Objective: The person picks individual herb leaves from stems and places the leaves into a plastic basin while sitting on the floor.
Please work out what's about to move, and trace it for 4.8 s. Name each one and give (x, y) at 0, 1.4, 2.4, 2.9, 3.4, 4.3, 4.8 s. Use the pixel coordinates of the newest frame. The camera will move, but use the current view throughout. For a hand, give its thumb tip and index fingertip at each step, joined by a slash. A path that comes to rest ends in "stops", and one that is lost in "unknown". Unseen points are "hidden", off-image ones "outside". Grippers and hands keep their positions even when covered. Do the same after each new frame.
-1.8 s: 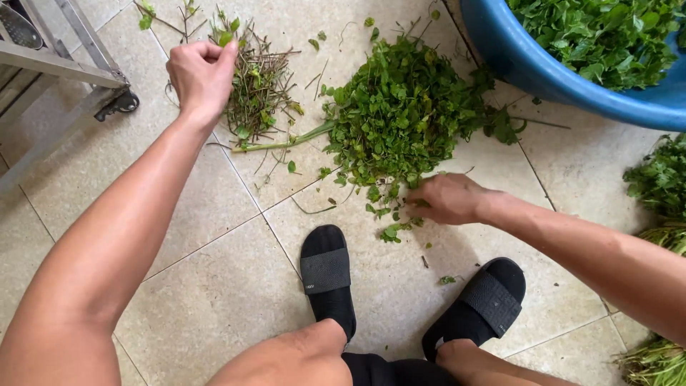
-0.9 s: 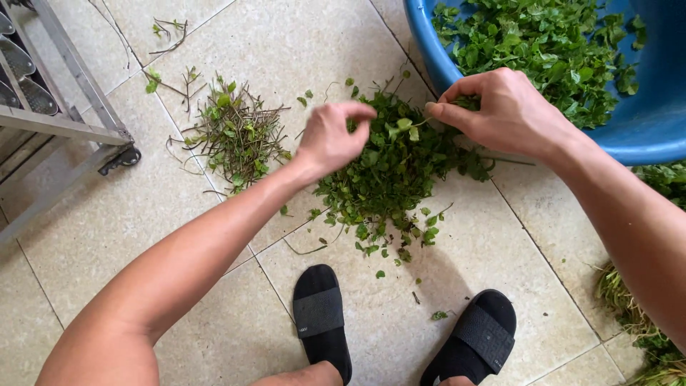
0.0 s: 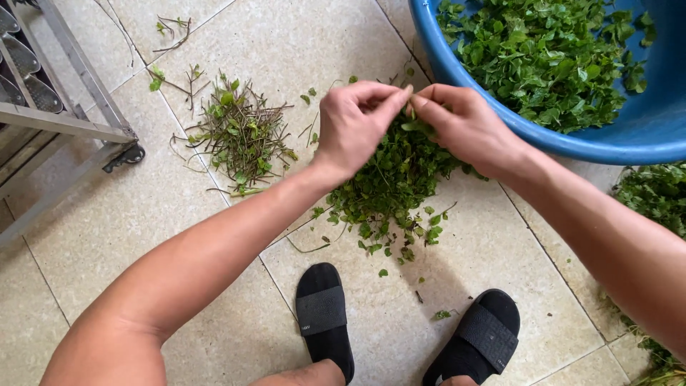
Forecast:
handful of plucked herb leaves: hidden hidden (434, 147) (443, 145) (457, 129) (485, 94) (437, 122)
herb sprig with pale leaves: (412, 114) (397, 118) hidden hidden hidden hidden hidden
thin herb sprig: hidden hidden hidden hidden (407, 112) (374, 112) (411, 90)
left hand: (401, 92)/(401, 94) (392, 105)/(394, 108) (332, 159)/(338, 163) (326, 145)/(325, 150) (402, 122)/(405, 111) (370, 106)/(372, 103) (402, 83)/(413, 80)
right hand: (414, 99)/(406, 112) (405, 122)/(397, 139) (411, 119)/(409, 134) (412, 134)/(400, 141) (420, 94)/(399, 108) (445, 109)/(448, 125) (421, 82)/(404, 96)

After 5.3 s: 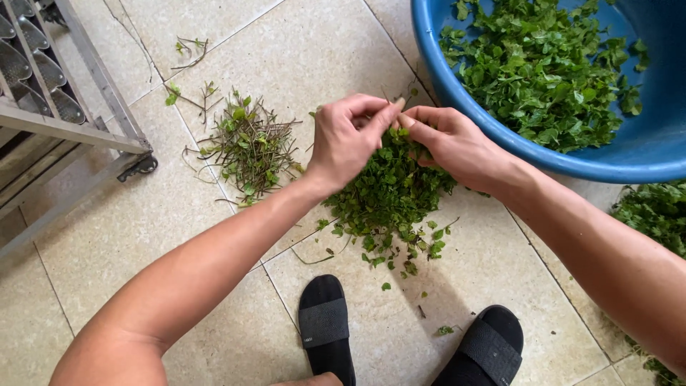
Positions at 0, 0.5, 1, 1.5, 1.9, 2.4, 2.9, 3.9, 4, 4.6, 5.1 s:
handful of plucked herb leaves: (420, 153) (410, 138) (400, 125) (430, 143) hidden hidden hidden hidden hidden hidden hidden
dark-stemmed herb sprig: hidden hidden hidden (389, 125) (394, 135) (381, 98) hidden hidden hidden hidden hidden
left hand: (396, 105)/(395, 114) (276, 168)/(262, 179) (328, 150)/(325, 150) (391, 108)/(394, 107) (393, 105)/(394, 105) (381, 84)/(380, 88) (285, 112)/(284, 110) (354, 167)/(380, 171) (352, 166)/(361, 171) (389, 145)/(394, 121) (387, 156)/(385, 122)
right hand: (403, 118)/(391, 130) (371, 143)/(370, 140) (384, 139)/(388, 132) (401, 130)/(393, 145) (427, 102)/(421, 115) (394, 118)/(395, 126) (375, 176)/(379, 176) (424, 209)/(416, 199) (423, 211)/(416, 199) (417, 150)/(413, 142) (405, 138)/(394, 135)

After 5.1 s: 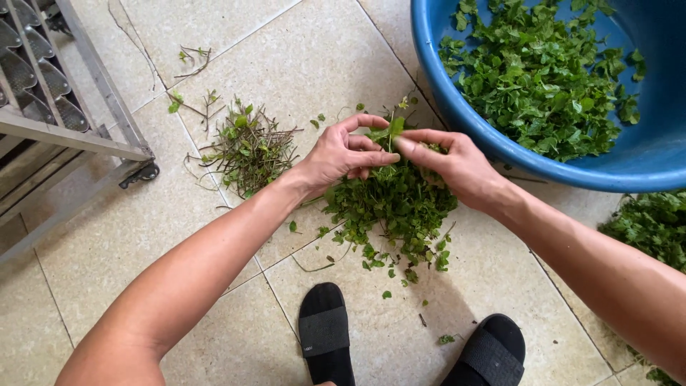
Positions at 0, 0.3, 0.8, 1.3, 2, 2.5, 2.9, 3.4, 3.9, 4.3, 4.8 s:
handful of plucked herb leaves: hidden (383, 165) (380, 134) (377, 98) (491, 113) (445, 113) (438, 117) (430, 123) (423, 127) (433, 159) (427, 143)
broad-leaved herb sprig: (391, 129) (354, 146) (229, 125) (335, 129) (390, 118) (407, 102) (409, 90) hidden hidden hidden hidden
herb sprig with yellowish leaf: hidden hidden hidden hidden hidden hidden hidden hidden (394, 156) (402, 118) (405, 82)
left hand: (389, 160)/(386, 127) (346, 168)/(342, 122) (222, 147)/(210, 146) (325, 126)/(336, 118) (390, 115)/(389, 115) (409, 96)/(413, 101) (407, 93)/(400, 94) (266, 147)/(260, 138) (390, 160)/(393, 160) (401, 123)/(404, 130) (409, 80)/(411, 93)
right hand: (407, 142)/(396, 140) (359, 155)/(354, 159) (245, 124)/(254, 122) (347, 107)/(343, 107) (457, 99)/(453, 117) (413, 113)/(404, 121) (409, 106)/(403, 117) (372, 193)/(378, 188) (389, 135)/(393, 132) (417, 113)/(394, 128) (424, 102)/(412, 117)

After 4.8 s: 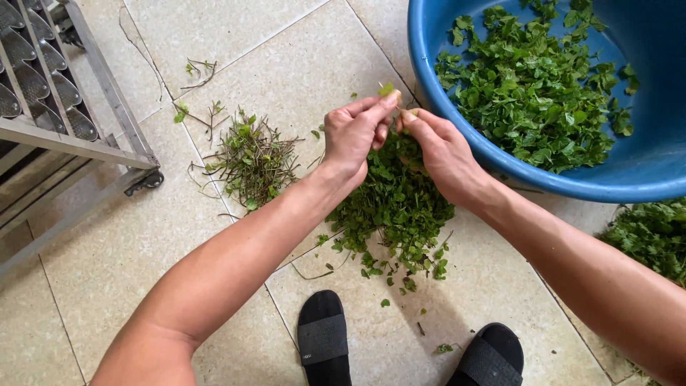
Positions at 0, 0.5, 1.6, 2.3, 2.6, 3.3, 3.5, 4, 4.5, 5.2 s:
handful of plucked herb leaves: (412, 155) (419, 140) (426, 168) (429, 173) (437, 170) (458, 162) (460, 152) (467, 137) (425, 161) (429, 147)
herb sprig with yellowish leaf: (390, 98) (371, 86) hidden hidden hidden hidden hidden hidden hidden hidden
bright green herb sprig: hidden hidden (294, 130) (247, 136) stops
herb sprig with curved stem: hidden hidden hidden hidden hidden (392, 178) (397, 169) (399, 170) (391, 130) hidden
left hand: (394, 96)/(397, 108) (370, 94)/(374, 99) (295, 126)/(293, 127) (347, 195)/(353, 203) (359, 199)/(358, 197) (370, 143)/(366, 137) (390, 153)/(396, 141) (400, 153)/(406, 150) (378, 107)/(387, 107) (306, 156)/(298, 143)
right hand: (409, 116)/(397, 131) (411, 108)/(407, 127) (405, 140)/(402, 162) (403, 149)/(395, 164) (379, 228)/(387, 230) (419, 172)/(423, 180) (422, 161)/(427, 170) (438, 119)/(433, 133) (398, 136)/(390, 152) (416, 113)/(414, 135)

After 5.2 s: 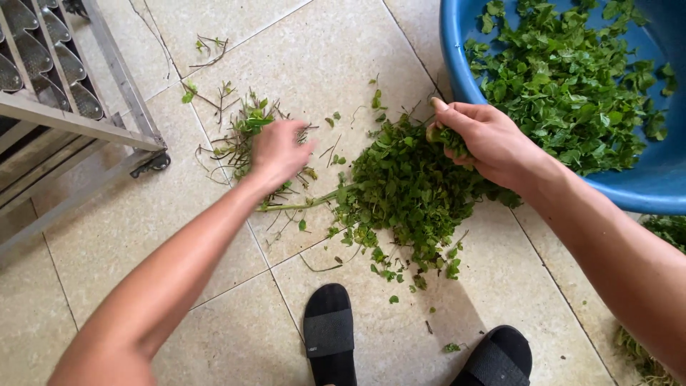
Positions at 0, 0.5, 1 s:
handful of plucked herb leaves: (450, 142) (457, 149) (461, 154)
left hand: (316, 144)/(308, 129) (376, 145)/(380, 144) (364, 160)/(358, 161)
right hand: (438, 103)/(434, 128) (439, 113)/(438, 137) (434, 127)/(428, 146)

